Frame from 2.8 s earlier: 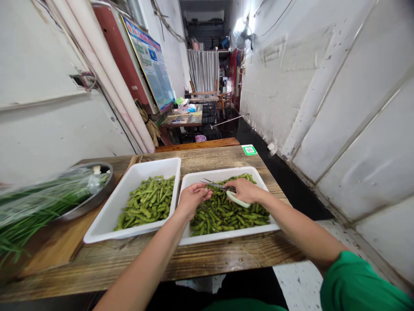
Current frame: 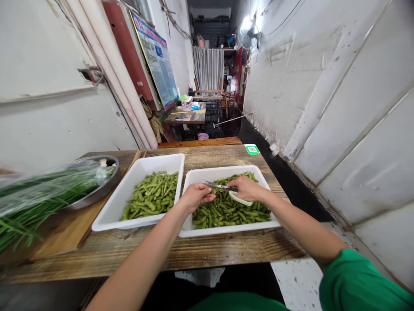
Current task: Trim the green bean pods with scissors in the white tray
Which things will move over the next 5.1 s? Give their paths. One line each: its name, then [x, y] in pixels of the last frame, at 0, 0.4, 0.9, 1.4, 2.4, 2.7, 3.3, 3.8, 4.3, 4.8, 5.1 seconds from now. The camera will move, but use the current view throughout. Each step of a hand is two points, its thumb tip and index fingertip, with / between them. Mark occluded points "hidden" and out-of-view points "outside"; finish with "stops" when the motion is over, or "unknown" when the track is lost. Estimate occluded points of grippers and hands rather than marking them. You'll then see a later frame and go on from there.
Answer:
left hand: [213, 190]/[212, 191] [196, 185]/[198, 183] [205, 213]/[209, 212] [210, 205]/[206, 209] [215, 194]/[214, 196] [209, 188]/[206, 187] [207, 186]/[205, 186] [208, 189]/[205, 188] [208, 191]/[206, 192] [201, 197]/[205, 196] [211, 216]/[214, 214]
right hand: [233, 194]/[230, 194] [233, 192]/[229, 190] [234, 190]/[231, 186] [235, 190]/[231, 185] [233, 199]/[230, 197] [231, 192]/[226, 187] [230, 196]/[225, 191] [230, 197]/[226, 193] [230, 196]/[228, 196] [234, 189]/[231, 184] [235, 190]/[232, 184]

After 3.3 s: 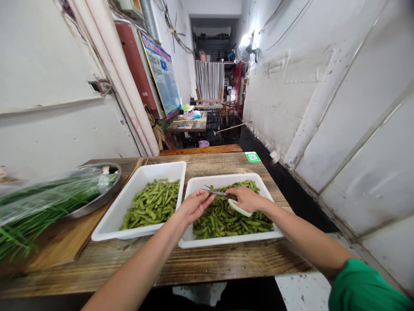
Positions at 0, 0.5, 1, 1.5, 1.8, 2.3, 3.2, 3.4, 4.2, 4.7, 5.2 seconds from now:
left hand: [209, 194]/[207, 194] [210, 197]/[208, 196] [211, 199]/[208, 200] [203, 205]/[208, 204] [213, 225]/[216, 223] [215, 197]/[213, 200] [214, 197]/[209, 193] [211, 194]/[208, 190] [212, 195]/[214, 194] [213, 197]/[210, 199] [180, 190]/[182, 185]
right hand: [232, 205]/[227, 200] [232, 205]/[228, 201] [233, 205]/[230, 205] [237, 198]/[234, 192] [237, 198]/[234, 192] [232, 202]/[229, 198] [234, 200]/[230, 196] [234, 196]/[231, 192] [233, 201]/[228, 196] [232, 203]/[229, 203] [237, 203]/[232, 199]

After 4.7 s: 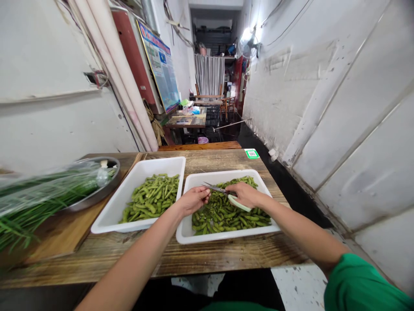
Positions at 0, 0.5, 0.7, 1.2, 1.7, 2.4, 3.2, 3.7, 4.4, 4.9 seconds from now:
scissors with pale green handles: [227, 193] [229, 192] [229, 185] [230, 184] [227, 189] [227, 189] [228, 188] [227, 187] [228, 196] [230, 188]
left hand: [212, 192]/[209, 194] [179, 184]/[182, 180] [194, 189]/[198, 186] [209, 193]/[212, 189] [212, 190]/[211, 188] [212, 189]/[211, 186] [214, 194]/[211, 192] [217, 190]/[212, 191] [218, 198]/[214, 202] [191, 186]/[193, 184]
right hand: [231, 198]/[228, 198] [236, 199]/[231, 194] [236, 193]/[232, 186] [236, 193]/[234, 186] [231, 195]/[227, 190] [231, 195]/[228, 192] [234, 194]/[229, 190] [233, 194]/[228, 189] [234, 202]/[231, 201] [235, 194]/[231, 189]

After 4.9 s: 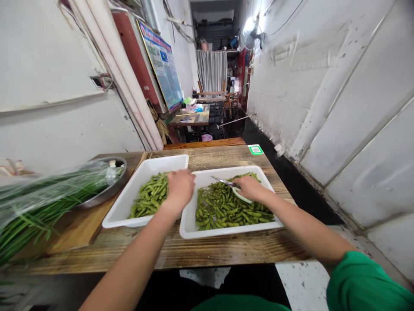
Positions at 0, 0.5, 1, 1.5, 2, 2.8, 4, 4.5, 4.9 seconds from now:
left hand: [193, 183]/[195, 181] [210, 200]/[213, 199] [215, 188]/[213, 184] [216, 189]/[214, 185] [217, 193]/[214, 191] [221, 196]/[222, 193] [215, 185]/[216, 186] [218, 190]/[217, 193] [218, 197]/[220, 196]
right hand: [237, 190]/[233, 185] [237, 190]/[235, 186] [234, 190]/[232, 185] [234, 195]/[233, 192] [237, 196]/[237, 195] [237, 190]/[233, 186] [234, 193]/[229, 190] [236, 196]/[232, 194] [236, 190]/[233, 188]

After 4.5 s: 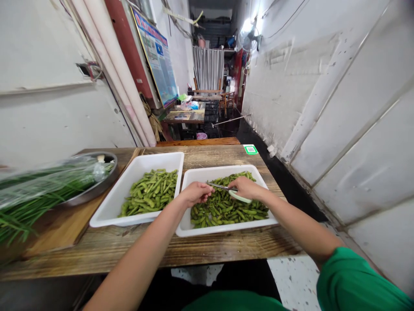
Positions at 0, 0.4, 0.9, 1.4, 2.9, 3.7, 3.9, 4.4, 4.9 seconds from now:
left hand: [215, 189]/[213, 192] [215, 196]/[217, 195] [203, 198]/[205, 200] [211, 192]/[208, 189] [218, 194]/[219, 191] [211, 183]/[211, 183] [212, 185]/[212, 188] [213, 189]/[212, 192] unknown
right hand: [232, 194]/[228, 193] [233, 189]/[229, 186] [234, 189]/[231, 186] [229, 192]/[229, 190] [226, 192]/[232, 192] [225, 197]/[227, 192] [223, 199]/[226, 195] [225, 201]/[231, 198] [227, 196]/[231, 189]

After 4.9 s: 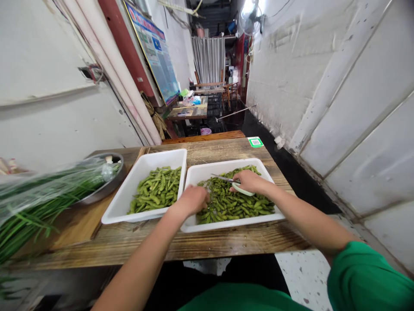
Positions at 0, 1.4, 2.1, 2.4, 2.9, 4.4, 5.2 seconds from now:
right hand: [230, 191]/[234, 184] [231, 189]/[234, 183] [226, 194]/[230, 187] [228, 199]/[234, 194] [227, 189]/[229, 181] [231, 190]/[235, 183] [226, 192]/[228, 185]

